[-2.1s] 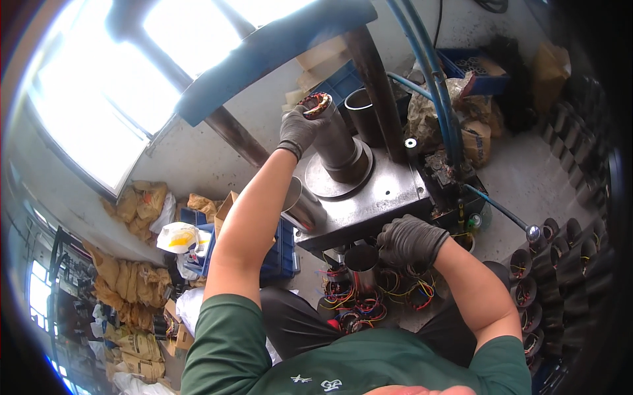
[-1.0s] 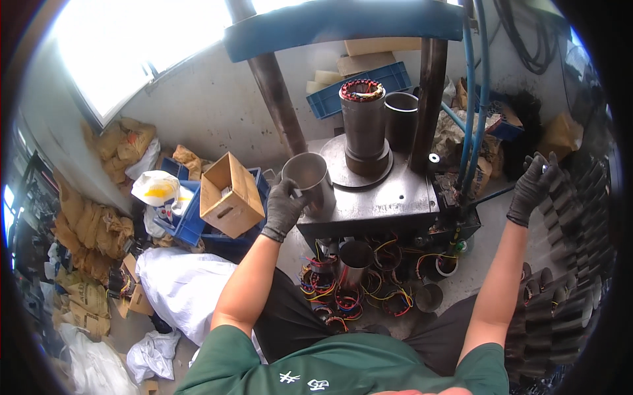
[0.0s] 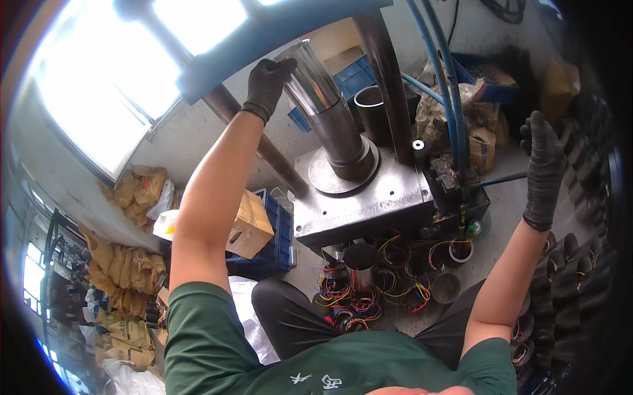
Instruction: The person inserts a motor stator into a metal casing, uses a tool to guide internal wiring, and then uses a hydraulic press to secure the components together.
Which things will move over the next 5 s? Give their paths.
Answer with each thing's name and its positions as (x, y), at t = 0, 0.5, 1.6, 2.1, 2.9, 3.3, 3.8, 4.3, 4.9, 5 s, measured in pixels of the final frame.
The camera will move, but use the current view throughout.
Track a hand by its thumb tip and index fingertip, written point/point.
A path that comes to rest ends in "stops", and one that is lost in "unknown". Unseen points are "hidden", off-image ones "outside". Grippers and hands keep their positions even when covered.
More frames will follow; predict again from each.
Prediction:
blue press lever with chrome knob: (504, 179) (505, 180) (495, 225) (493, 223) (488, 219) (491, 219) (510, 166) (491, 222) stops
left hand: (293, 61)/(286, 74) (304, 60)/(293, 69) (345, 196)/(337, 180) (343, 200)/(341, 191) (330, 206)/(328, 197) (328, 205)/(326, 197) (331, 205)/(327, 196) (327, 205)/(322, 196) stops
right hand: (534, 119)/(527, 119) (527, 130)/(526, 122) (506, 280)/(509, 275) (511, 269)/(516, 268) (515, 266)/(512, 257) (518, 270)/(513, 265) (537, 97)/(530, 81) (517, 276)/(510, 271) (512, 272)/(512, 263) (515, 268)/(511, 260)

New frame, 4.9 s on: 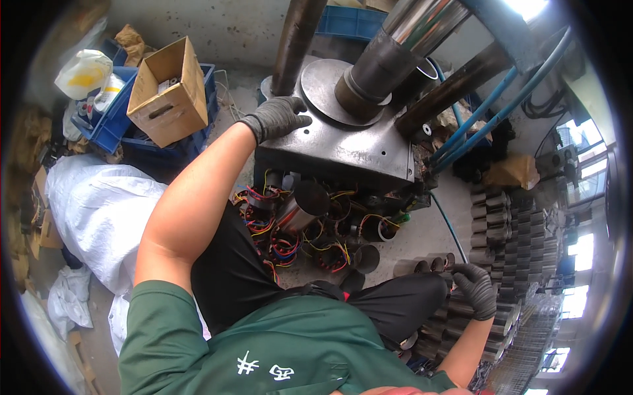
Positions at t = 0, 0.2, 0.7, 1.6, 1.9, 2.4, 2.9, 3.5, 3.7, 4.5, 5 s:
right hand: (455, 278)/(454, 270) (458, 276)/(455, 268) (452, 281)/(450, 277) (452, 282)/(450, 275) (464, 271)/(463, 256) (459, 278)/(454, 269) (461, 277)/(456, 268) (462, 276)/(457, 267) (462, 276)/(457, 268) (463, 276)/(457, 269) (467, 271)/(463, 263)

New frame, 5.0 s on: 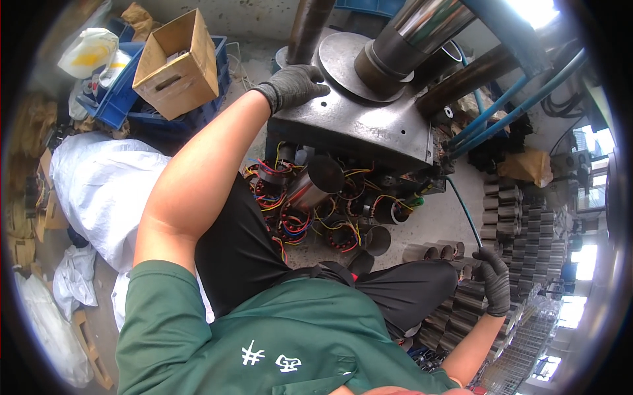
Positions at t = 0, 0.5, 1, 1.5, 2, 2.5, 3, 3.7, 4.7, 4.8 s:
shiny steel cylindrical casing: (428, 26) (428, 26) (428, 26) (428, 26) (428, 26) (428, 26) (428, 26) (428, 26) (458, 67) (458, 84)
blue press lever with chrome knob: (468, 212) (468, 217) (493, 200) (497, 181) (496, 179) (495, 178) (499, 180) (476, 210) hidden hidden
right hand: (479, 264)/(475, 255) (475, 268)/(470, 259) (548, 203)/(549, 194) (551, 150)/(549, 151) (545, 150)/(544, 153) (542, 148)/(541, 152) (542, 150)/(541, 152) (494, 235)/(503, 225) (432, 82)/(422, 59) (430, 98)/(423, 76)

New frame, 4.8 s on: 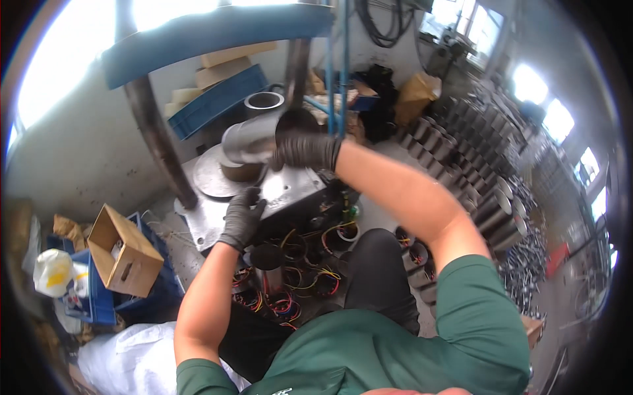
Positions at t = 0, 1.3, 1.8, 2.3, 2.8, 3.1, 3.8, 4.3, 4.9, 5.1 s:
shiny steel cylindrical casing: (284, 131) (321, 214) (336, 212) (335, 207) (342, 220) (354, 223) (340, 226) (350, 227) (381, 243) (416, 216)
dark metal guide sleeve: (245, 142) (260, 179) (263, 183) (270, 177) (278, 185) (282, 189) (279, 183) (297, 187) (272, 187) (262, 186)
left hand: (269, 201)/(264, 192) (282, 157)/(259, 149) (280, 158)/(272, 155) (290, 154)/(273, 154) (297, 155)/(284, 153) (284, 159)/(282, 154) (282, 156)/(277, 157) (292, 162)/(288, 160) (260, 150)/(266, 148) (241, 147)/(241, 141)
right hand: (278, 157)/(266, 145) (327, 224)/(315, 226) (335, 233)/(317, 235) (326, 226)/(318, 231) (337, 243)/(327, 241) (353, 251)/(348, 242) (347, 248)/(343, 240) (347, 264)/(348, 247) (380, 235)/(371, 233) (415, 209)/(409, 212)

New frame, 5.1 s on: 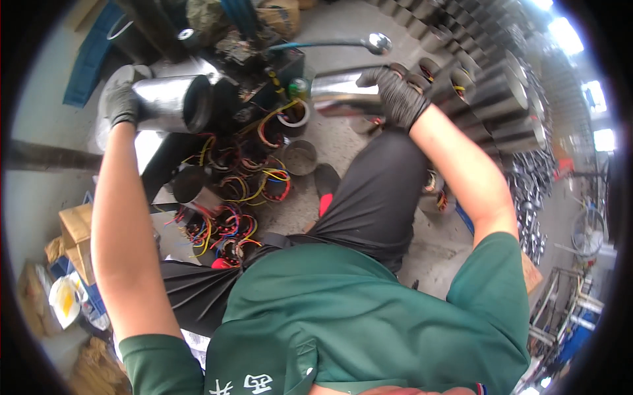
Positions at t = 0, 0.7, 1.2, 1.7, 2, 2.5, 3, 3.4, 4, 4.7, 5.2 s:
shiny steel cylindrical casing: (351, 93) (447, 194) (444, 183) hidden hidden hidden hidden hidden hidden hidden hidden
dark metal guide sleeve: (171, 104) (168, 105) (175, 107) (175, 106) (184, 93) (129, 47) (105, 73) (99, 77) (91, 91) stops
left hand: (121, 86)/(123, 78) (115, 82)/(115, 79) (124, 93)/(127, 85) (148, 109)/(131, 97) (157, 112)/(160, 122) (118, 78)/(142, 57) (91, 108)/(98, 104) (69, 188)/(79, 179) (86, 209)/(94, 204) (93, 199)/(97, 198) (98, 193)/(93, 183)
right hand: (353, 81)/(348, 85) (444, 175)/(450, 173) (443, 151)/(450, 153) (188, 104)/(182, 102) (181, 100)/(182, 97) (130, 75)/(121, 69) (92, 71)/(98, 65) (85, 67)/(69, 74) (192, 223)/(178, 211) (193, 221)/(182, 215) (138, 154)/(134, 155)

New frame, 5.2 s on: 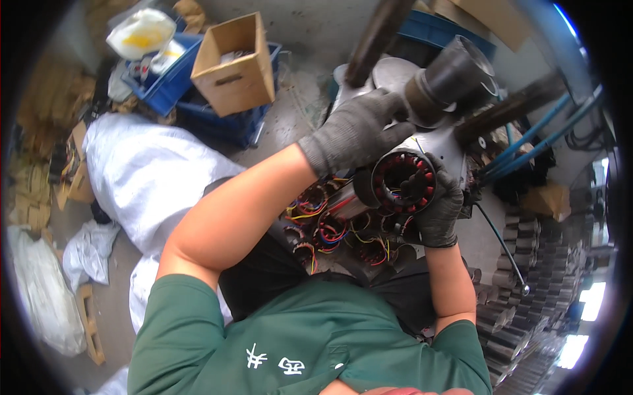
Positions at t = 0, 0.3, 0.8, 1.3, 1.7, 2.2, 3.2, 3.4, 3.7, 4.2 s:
motor stator with colored wires: (404, 182) (442, 177) (452, 176) (455, 176) (454, 178) (444, 181) (452, 177) (450, 173) (439, 170) (419, 176)
left hand: (409, 133)/(402, 113) (423, 195)/(423, 147) (437, 197)/(434, 149) (428, 197)/(437, 144) (434, 193)/(438, 146) (438, 180)/(433, 158) (430, 188)/(450, 139) (431, 188)/(444, 135) (444, 177)/(441, 151) (416, 179)/(418, 157)
right hand: (443, 173)/(425, 154) (473, 182)/(460, 165) (481, 180)/(469, 170) (487, 182)/(470, 163) (487, 184)/(469, 168) (483, 178)/(465, 159) (472, 203)/(458, 156) (467, 198)/(459, 156) (458, 190)/(450, 157) (440, 177)/(430, 160)

